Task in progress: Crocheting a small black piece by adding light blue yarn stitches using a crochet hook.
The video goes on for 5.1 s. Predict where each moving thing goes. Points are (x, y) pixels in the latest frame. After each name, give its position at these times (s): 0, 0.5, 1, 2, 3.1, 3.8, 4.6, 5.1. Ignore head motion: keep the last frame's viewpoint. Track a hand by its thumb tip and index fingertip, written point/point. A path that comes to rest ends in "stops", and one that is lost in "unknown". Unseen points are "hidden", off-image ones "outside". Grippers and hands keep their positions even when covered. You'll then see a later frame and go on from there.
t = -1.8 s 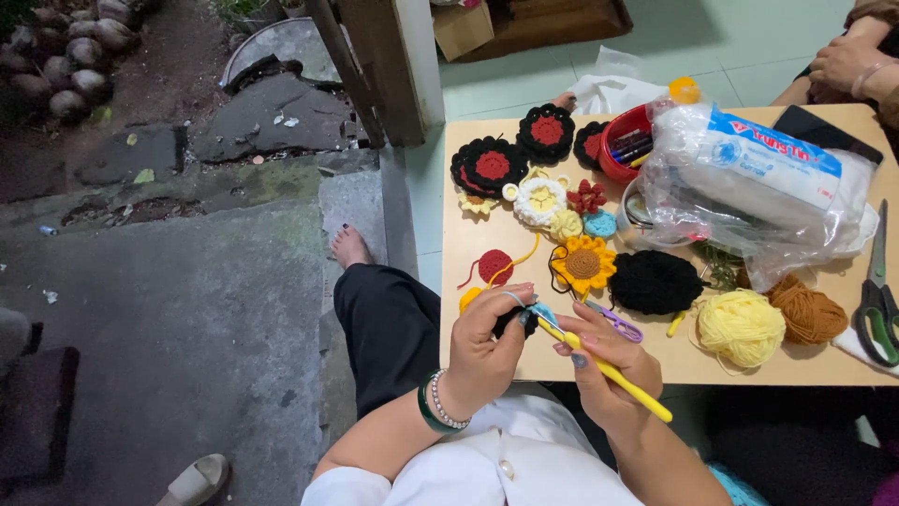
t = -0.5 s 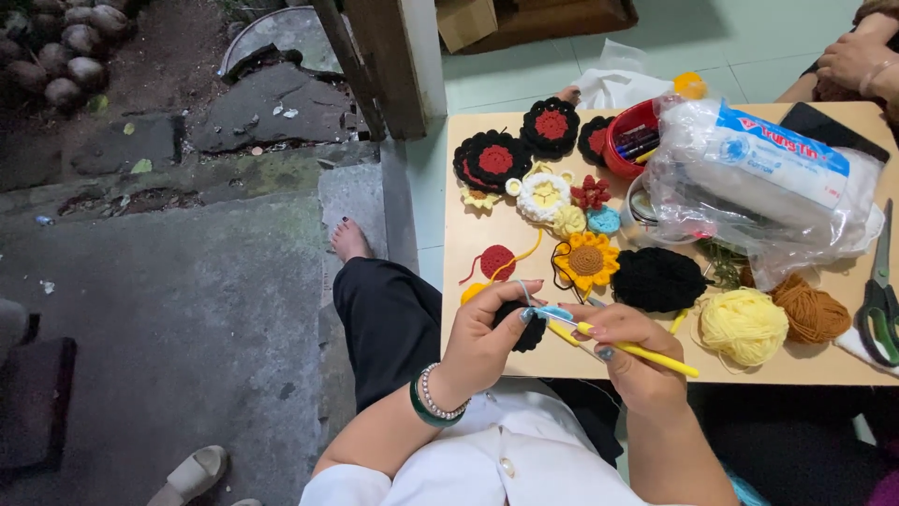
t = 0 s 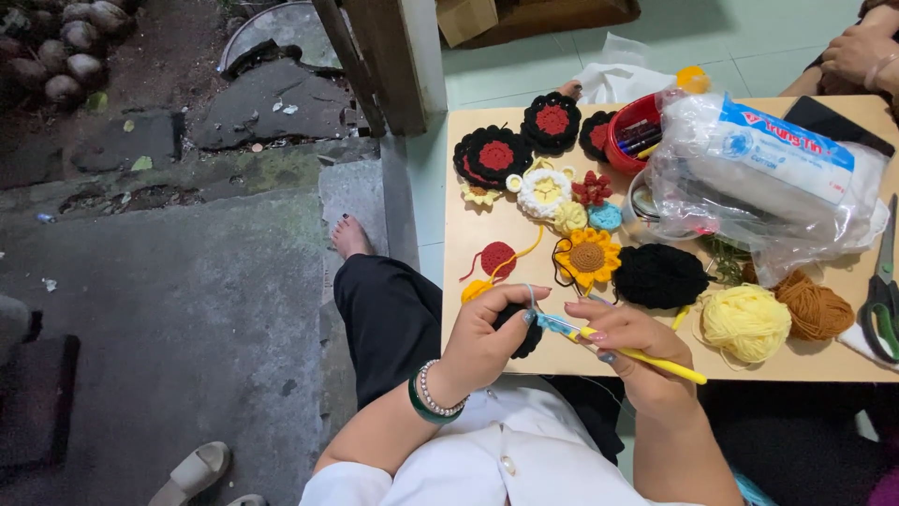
yellow crochet hook: (627, 351) (638, 354) (649, 339) (647, 359) (646, 344) (646, 344) (577, 374) (597, 354)
left hand: (527, 315)/(542, 292) (537, 335)/(561, 317) (546, 341)/(565, 316) (542, 344)/(561, 319) (540, 347)/(564, 323) (542, 351)/(563, 326) (538, 319)/(528, 269) (550, 324)/(535, 268)
right hand: (603, 346)/(593, 344) (611, 352)/(602, 355) (621, 341)/(607, 340) (610, 356)/(599, 354) (615, 344)/(602, 346) (621, 345)/(606, 345) (554, 354)/(554, 351) (576, 339)/(577, 335)

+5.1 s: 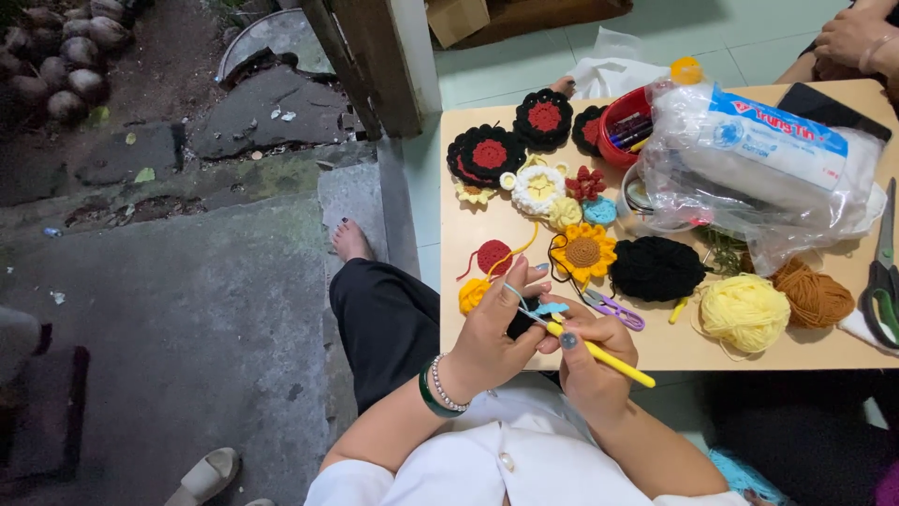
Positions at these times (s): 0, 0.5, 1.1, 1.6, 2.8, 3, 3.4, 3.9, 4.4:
yellow crochet hook: (591, 349) (584, 318) (611, 347) (616, 349) (573, 344) (574, 341) (566, 321) (551, 329) (578, 313)
black crochet piece with light blue yarn: (528, 319) (526, 305) (527, 327) (526, 323) (515, 322) (518, 321) (520, 317) (517, 322) (529, 299)
left hand: (544, 320)/(525, 264) (544, 307)/(490, 272) (535, 324)/(501, 255) (536, 326)/(530, 271) (494, 293)/(499, 254) (495, 287)/(501, 251) (498, 284)/(476, 227) (502, 278)/(465, 231) (456, 289)/(445, 229)
right hand: (570, 334)/(570, 330) (586, 308)/(575, 311) (599, 344)/(593, 333) (606, 348)/(602, 336) (555, 334)/(557, 334) (556, 330)/(557, 329) (568, 314)/(560, 316) (550, 325)/(546, 325) (566, 309)/(571, 306)

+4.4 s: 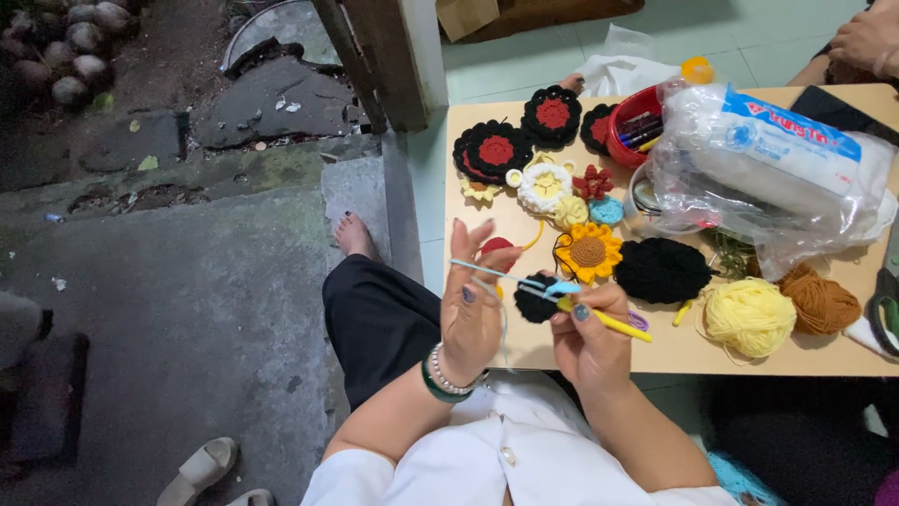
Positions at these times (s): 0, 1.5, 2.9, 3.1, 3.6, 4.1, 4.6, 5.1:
yellow crochet hook: (587, 312) (612, 318) (635, 345) (636, 346) (640, 350) (650, 337) (614, 331) (622, 323)
black crochet piece with light blue yarn: (538, 297) (555, 287) (536, 323) (534, 326) (532, 327) (538, 316) (553, 307) (553, 303)
left hand: (466, 285)/(456, 224) (565, 303)/(546, 260) (540, 325)/(550, 293) (537, 329)/(549, 301) (537, 329)/(551, 305) (544, 322)/(553, 295) (559, 319)/(549, 258) (556, 317)/(544, 256)
right hand: (575, 307)/(581, 305) (602, 305)/(605, 307) (612, 345)/(607, 339) (611, 349)/(605, 345) (613, 348)/(607, 347) (623, 338)/(618, 328) (596, 318)/(593, 317) (613, 309)/(612, 309)

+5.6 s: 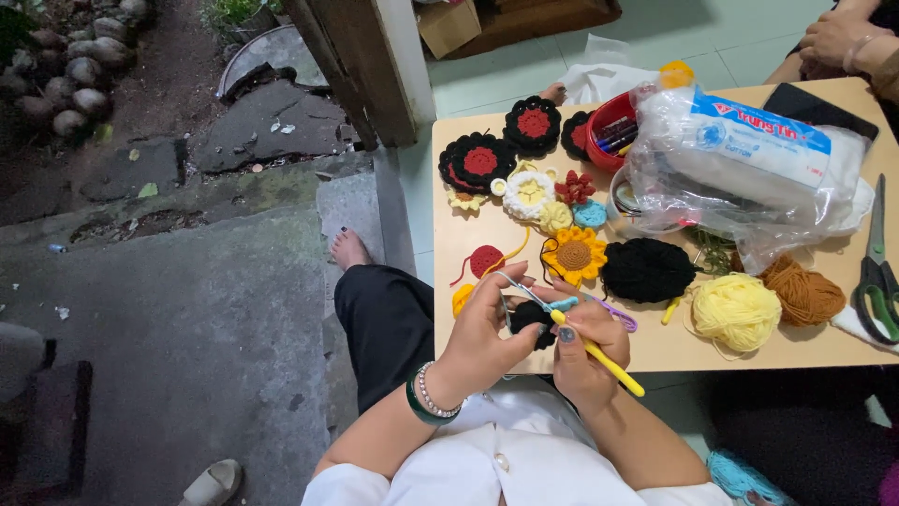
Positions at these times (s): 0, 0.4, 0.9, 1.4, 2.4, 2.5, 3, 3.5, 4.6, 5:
yellow crochet hook: (591, 347) (604, 314) (596, 306) (598, 339) (635, 311) (636, 317) (577, 398) (566, 408) (552, 382) (549, 384)
black crochet piece with light blue yarn: (534, 322) (539, 321) (525, 331) (535, 314) (526, 336) (526, 334) (524, 328) (520, 335) (518, 335) (497, 339)
left hand: (537, 331)/(521, 263) (542, 334)/(528, 264) (528, 339)/(529, 275) (538, 321)/(511, 269) (528, 346)/(527, 271) (526, 344)/(526, 271) (528, 335)/(505, 280) (526, 353)/(506, 338) (521, 341)/(502, 278) (493, 344)/(517, 275)
right hand: (566, 324)/(570, 329) (592, 305)/(596, 306) (593, 298)/(592, 296) (575, 317)/(580, 319) (605, 315)/(601, 317) (607, 316)/(599, 319) (562, 367)/(573, 371) (556, 391)/(552, 389) (538, 360)/(547, 354) (532, 367)/(544, 363)

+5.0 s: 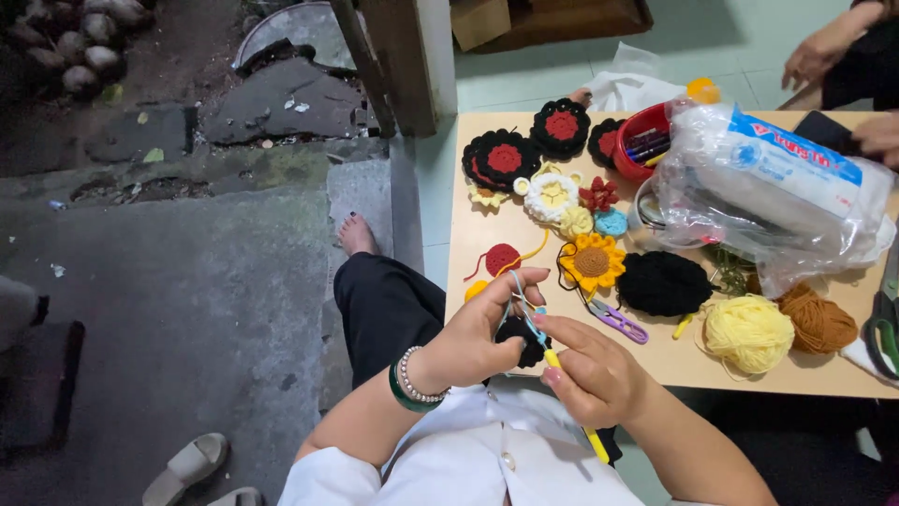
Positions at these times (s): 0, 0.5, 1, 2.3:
yellow crochet hook: (569, 389) (568, 400) (594, 395) (597, 349)
black crochet piece with light blue yarn: (521, 340) (522, 332) (520, 318) (547, 313)
left hand: (516, 345)/(547, 277) (518, 336)/(544, 272) (516, 323)/(539, 262) (548, 315)/(540, 261)
right hand: (553, 371)/(566, 369) (556, 379)/(569, 386) (574, 381)/(571, 373) (579, 324)/(561, 336)

